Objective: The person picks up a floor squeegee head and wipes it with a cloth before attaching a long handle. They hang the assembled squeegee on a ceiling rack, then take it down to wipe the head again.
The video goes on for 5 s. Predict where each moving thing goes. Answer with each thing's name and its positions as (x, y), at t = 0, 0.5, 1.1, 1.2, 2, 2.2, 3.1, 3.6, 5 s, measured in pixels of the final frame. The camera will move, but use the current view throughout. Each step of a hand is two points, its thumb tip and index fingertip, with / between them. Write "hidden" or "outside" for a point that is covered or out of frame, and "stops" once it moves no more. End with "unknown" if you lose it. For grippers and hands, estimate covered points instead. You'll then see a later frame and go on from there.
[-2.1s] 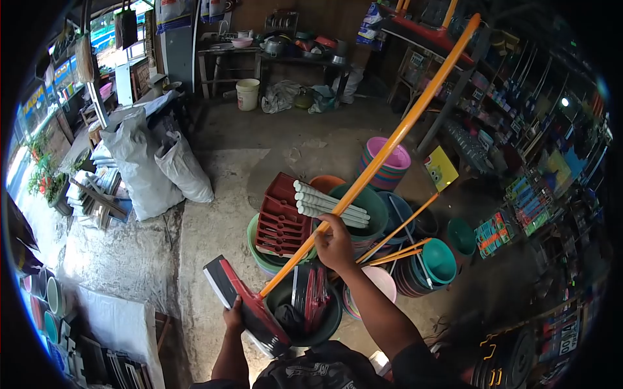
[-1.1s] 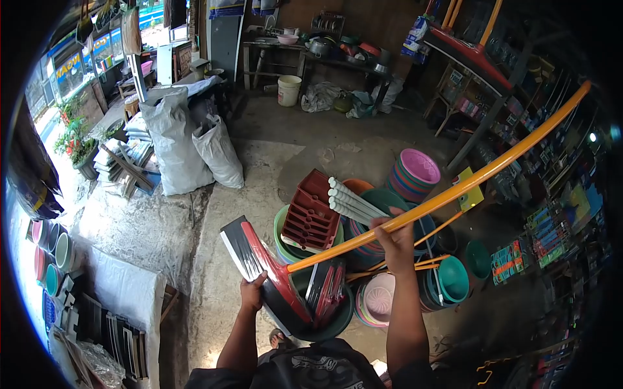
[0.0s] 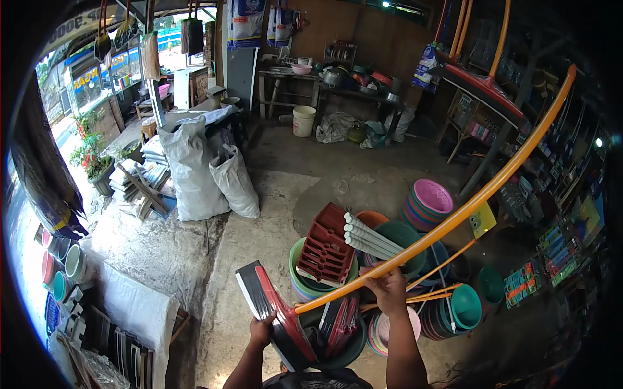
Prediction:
red and black squeegee with orange handle: (387, 266) (384, 275) (387, 286) (386, 287) (384, 292) (388, 293) (366, 296) (381, 284) (356, 315)
dark grey cloth: (313, 338) (313, 338) (313, 338) (313, 338) (313, 338) (313, 338) (313, 338) (313, 338) (315, 352)
left hand: (275, 314)/(271, 313) (274, 305)/(270, 301) (281, 301)/(274, 295) (280, 302)/(275, 297) (273, 301)/(267, 297) (279, 302)/(271, 297) (282, 298)/(274, 291) (286, 325)/(256, 294) (297, 366)/(291, 364)
right hand: (367, 280)/(375, 265) (378, 278)/(386, 267) (395, 285)/(406, 272) (393, 285)/(406, 274) (391, 294)/(402, 281) (393, 293)/(402, 292) (365, 293)/(368, 291) (343, 295)/(347, 290) (335, 361)/(333, 356)

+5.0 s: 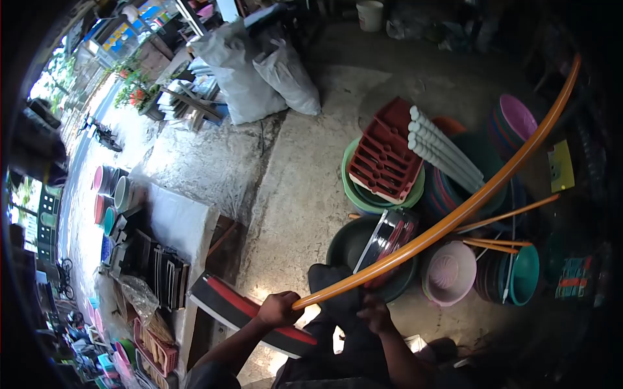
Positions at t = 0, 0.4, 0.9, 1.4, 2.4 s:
red and black squeegee with orange handle: (399, 257) (469, 262) (406, 265) (456, 283) (483, 246)
dark grey cloth: (337, 292) (326, 295) (271, 297) (297, 311) (374, 334)
left hand: (303, 310)/(296, 306) (321, 322)/(313, 304) (276, 316)/(262, 298) (293, 310)/(283, 296) (322, 309)/(314, 302)
right hand: (356, 310)/(358, 302) (323, 321)/(344, 296) (268, 314)/(291, 290) (320, 322)/(354, 303) (403, 361)/(466, 314)

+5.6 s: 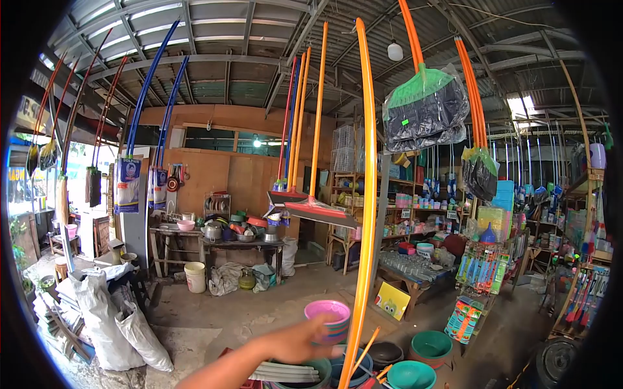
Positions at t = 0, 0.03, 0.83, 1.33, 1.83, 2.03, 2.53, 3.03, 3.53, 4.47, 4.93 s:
red and black squeegee with orange handle: (367, 244) (368, 242) (372, 208) (375, 153) (359, 123) (358, 117) (352, 113) (349, 109) (349, 108) (349, 114) (347, 131)

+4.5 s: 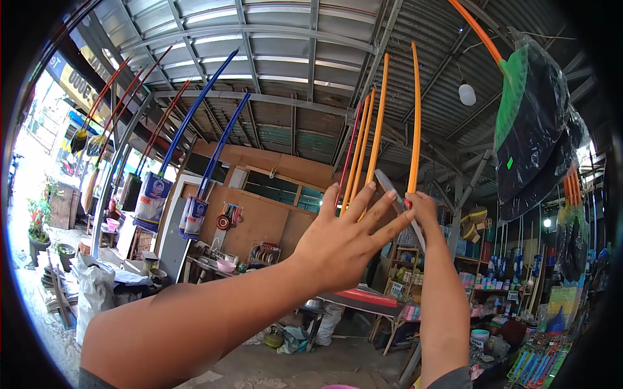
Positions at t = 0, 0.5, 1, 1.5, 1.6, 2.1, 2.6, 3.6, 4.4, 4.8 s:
red and black squeegee with orange handle: (416, 156) (412, 177) (408, 205) (386, 260) (143, 285) stops
left hand: (364, 246)/(410, 213) (335, 310)/(384, 273) (306, 383)/(345, 344) outside outside unknown
right hand: (406, 193)/(405, 198) (403, 224)/(401, 227) (404, 254)/(404, 253) (429, 295)/(436, 284) (420, 347)/(425, 339) unknown

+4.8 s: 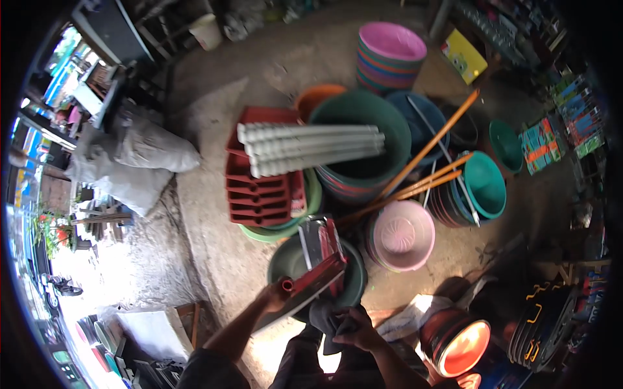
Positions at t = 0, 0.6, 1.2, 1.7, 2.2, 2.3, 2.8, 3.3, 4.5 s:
dark grey cloth: (329, 321) (227, 372) outside outside outside outside outside outside outside
red and black squeegee head: (304, 290) (216, 364) (217, 387) (209, 386) (187, 332) (187, 320) (163, 298) (134, 288) (131, 338)
left hand: (293, 294)/(289, 285) outside/(199, 375) outside outside (166, 360)/(163, 351) (159, 352)/(158, 340) (144, 355)/(141, 328) (118, 341)/(120, 323) (101, 363)/(125, 346)
right hand: (335, 340)/(336, 316) (229, 387)/(209, 380) outside outside (272, 387)/(279, 374) outside outside/(203, 388) outside/(211, 387) outside

